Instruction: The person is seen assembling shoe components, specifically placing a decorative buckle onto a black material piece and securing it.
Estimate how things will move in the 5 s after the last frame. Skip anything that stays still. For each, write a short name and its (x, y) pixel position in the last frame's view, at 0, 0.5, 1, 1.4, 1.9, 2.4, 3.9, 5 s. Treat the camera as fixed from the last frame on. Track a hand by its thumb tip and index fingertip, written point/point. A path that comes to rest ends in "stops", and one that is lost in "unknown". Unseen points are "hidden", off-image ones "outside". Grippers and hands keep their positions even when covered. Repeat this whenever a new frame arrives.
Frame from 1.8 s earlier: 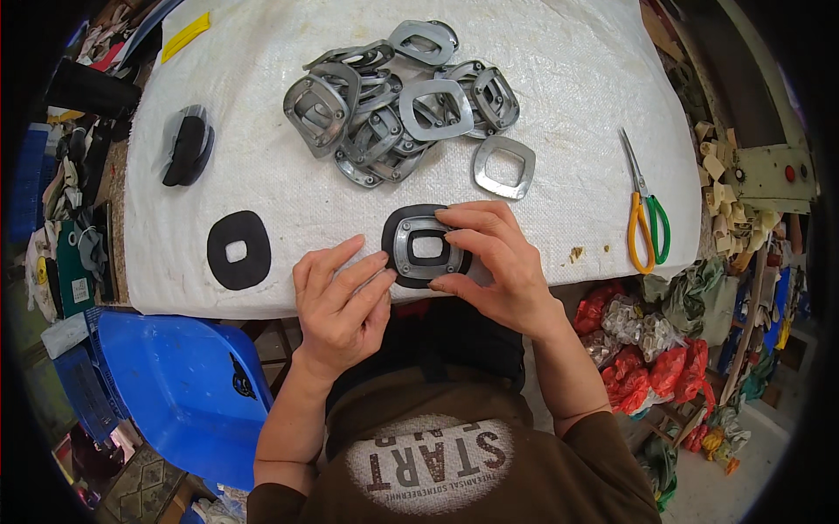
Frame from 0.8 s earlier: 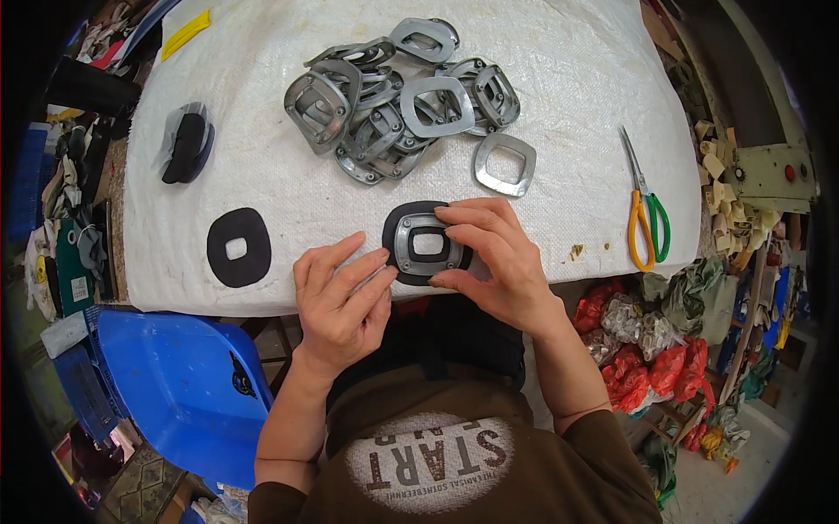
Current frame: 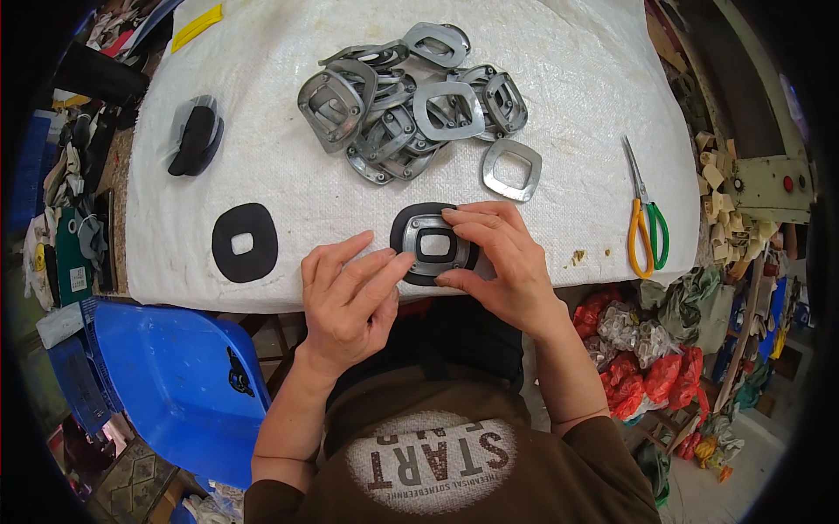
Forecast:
silver square metal buckle: (435, 245) (437, 245) (436, 245) (442, 241) (502, 209) (630, 167) (433, 251) (434, 249)
black fabric piece with hole: (434, 244) (435, 244) (435, 243) (438, 244) (452, 256) (444, 244) (433, 247) (433, 247)
left hand: (387, 288)/(403, 263) (384, 290)/(405, 263) (396, 307)/(419, 288) (394, 307)/(419, 285) (395, 306)/(420, 286) (396, 302)/(421, 281) (380, 291)/(394, 269) (378, 292)/(393, 271)
right hand: (450, 277)/(459, 230) (450, 277)/(458, 231) (452, 276)/(459, 233) (458, 275)/(476, 227) (533, 190)/(537, 184) (651, 162)/(665, 158) (455, 284)/(461, 236) (457, 282)/(462, 237)

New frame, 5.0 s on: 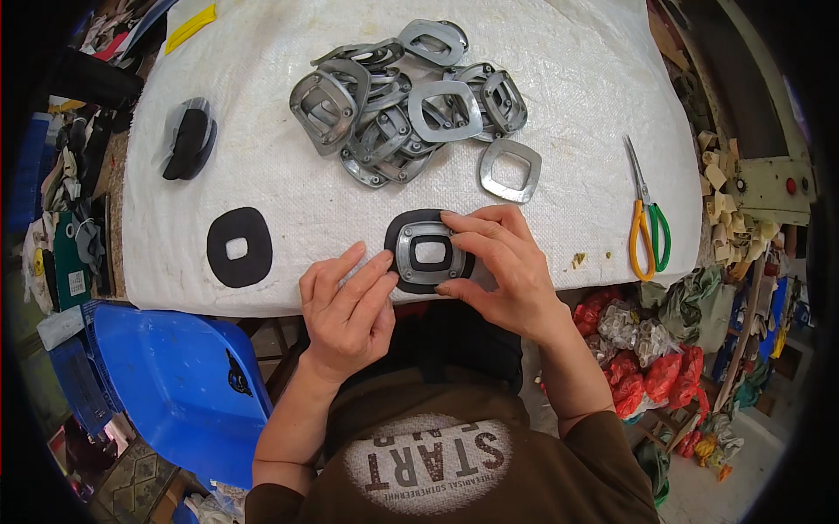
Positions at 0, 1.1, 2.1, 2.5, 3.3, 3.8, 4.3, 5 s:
silver square metal buckle: (430, 253) (429, 253) (431, 252) (431, 254) (439, 321) (442, 333) (459, 342) (445, 327)
black fabric piece with hole: (429, 252) (429, 252) (429, 252) (430, 253) (438, 315) (441, 328) (460, 337) (445, 322)
left hand: (374, 296)/(389, 276) (381, 300)/(403, 273) (394, 314)/(414, 298) (369, 310)/(356, 253) (414, 319)/(430, 315) (413, 325)/(429, 320) (430, 335)/(444, 330) (421, 328)/(427, 329)
right hand: (453, 286)/(458, 241) (453, 285)/(455, 236) (453, 285)/(454, 234) (458, 290)/(464, 247) (479, 303)/(482, 260) (486, 320)/(471, 268) (522, 286)/(465, 267) (455, 334)/(482, 267)

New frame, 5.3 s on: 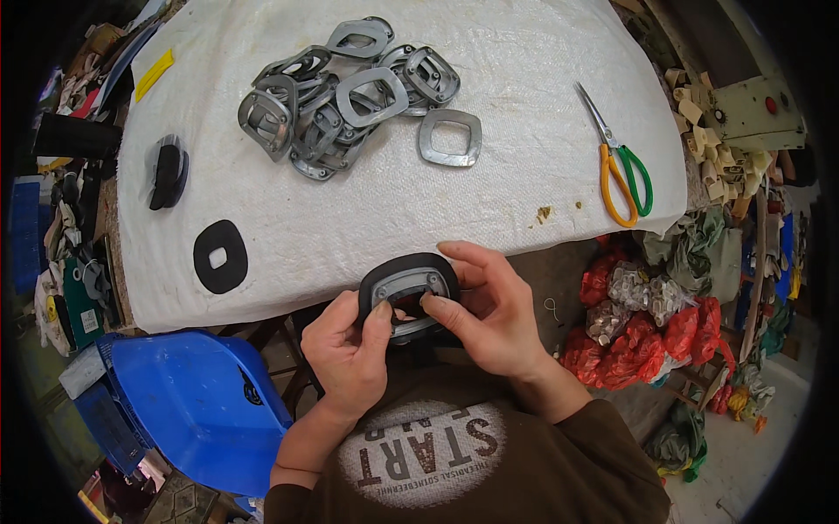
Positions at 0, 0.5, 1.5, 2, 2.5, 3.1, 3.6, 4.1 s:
silver square metal buckle: (409, 303) (416, 301) (420, 293) (437, 300) (444, 299) (448, 289) (441, 299) (441, 290)
black fabric piece with hole: (408, 297) (414, 295) (419, 288) (437, 296) (444, 295) (448, 285) (441, 295) (441, 286)
left hand: (381, 303)/(391, 303) (388, 302)/(395, 300) (392, 297)/(399, 286) (413, 300)/(422, 293) (422, 306)/(425, 301) (415, 298)/(432, 282) (408, 294)/(436, 295) (418, 301)/(431, 290)
right hand: (431, 304)/(439, 245) (431, 292)/(443, 243) (432, 293)/(447, 236) (438, 295)/(454, 242) (447, 285)/(467, 246) (460, 283)/(474, 231) (452, 296)/(465, 242) (464, 283)/(485, 229)

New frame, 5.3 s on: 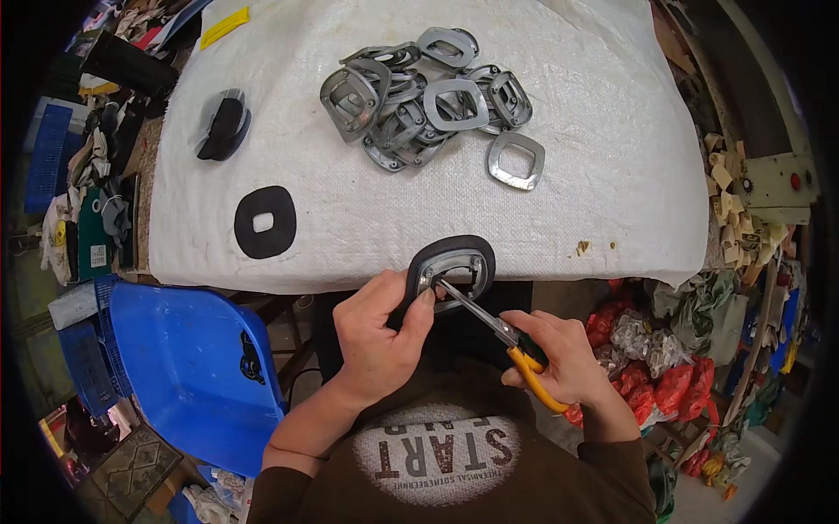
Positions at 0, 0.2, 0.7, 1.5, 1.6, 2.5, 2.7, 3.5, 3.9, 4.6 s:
silver square metal buckle: (452, 278) (456, 279) (442, 276) (488, 306) (490, 306) (484, 299) (485, 297) (483, 297) (477, 295) (486, 296)
black fabric piece with hole: (451, 275) (455, 277) (441, 273) (487, 302) (489, 302) (483, 295) (484, 293) (482, 293) (477, 291) (485, 292)
yellow and green handled scissors: (511, 341) (511, 341) (595, 275) (644, 204) stops
left hand: (424, 295)/(429, 289) (428, 295)/(432, 292) (421, 283)/(431, 284) (462, 312)/(469, 308) (463, 313)/(469, 309) (462, 304)/(470, 298) (461, 301)/(471, 294) (459, 302)/(468, 291) (455, 298)/(465, 282) (463, 303)/(471, 289)
right hand: (499, 379)/(511, 313) (501, 380)/(510, 318) (574, 302)/(598, 255) (483, 304)/(498, 265) (482, 305)/(496, 267) (497, 280)/(506, 252) (503, 283)/(508, 251) (499, 286)/(510, 248) (518, 285)/(513, 253) (505, 286)/(512, 252)

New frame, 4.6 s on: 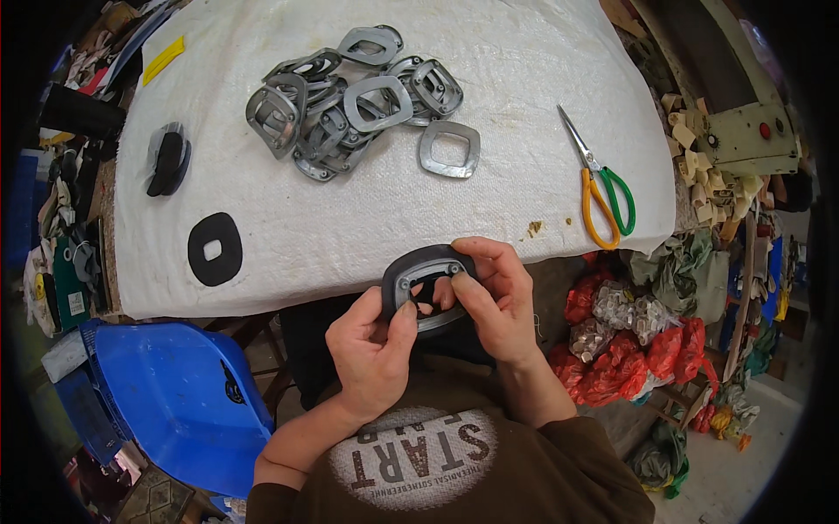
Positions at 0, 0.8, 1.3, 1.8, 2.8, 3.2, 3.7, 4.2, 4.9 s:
silver square metal buckle: (430, 293) (441, 300) (431, 302) (437, 291) (433, 284) (438, 289) (427, 281) (423, 279) (417, 276)
black fabric piece with hole: (429, 290) (442, 296) (431, 298) (439, 288) (433, 282) (438, 285) (427, 278) (423, 277) (416, 274)
left hand: (407, 304)/(414, 289) (412, 303)/(435, 305) (379, 302)/(423, 306) (406, 309)/(420, 271) (402, 298)/(414, 281) (409, 299)/(423, 286) (399, 289)/(402, 271) (398, 292)/(402, 272) (390, 287)/(394, 266)
right hand: (449, 281)/(451, 244) (453, 274)/(465, 232) (444, 275)/(469, 224) (448, 272)/(463, 226) (451, 299)/(461, 236) (470, 296)/(456, 230) (502, 307)/(474, 221) (440, 346)/(418, 315) (464, 339)/(453, 297)

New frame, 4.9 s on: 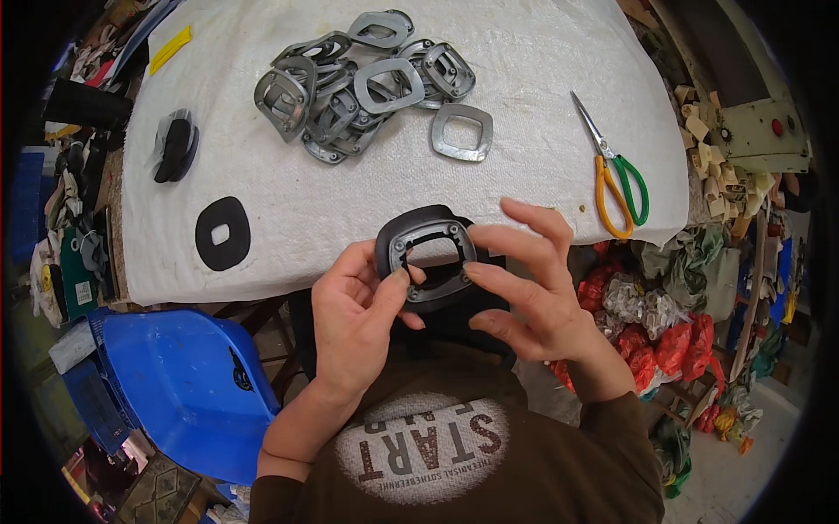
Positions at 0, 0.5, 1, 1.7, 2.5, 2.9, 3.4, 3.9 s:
right hand: (477, 326)/(468, 281) (477, 307)/(453, 291) (470, 319)/(446, 292) (481, 288)/(499, 228) (458, 266)/(456, 232) (458, 267)/(454, 239) (465, 259)/(461, 245) (462, 258)/(458, 245)

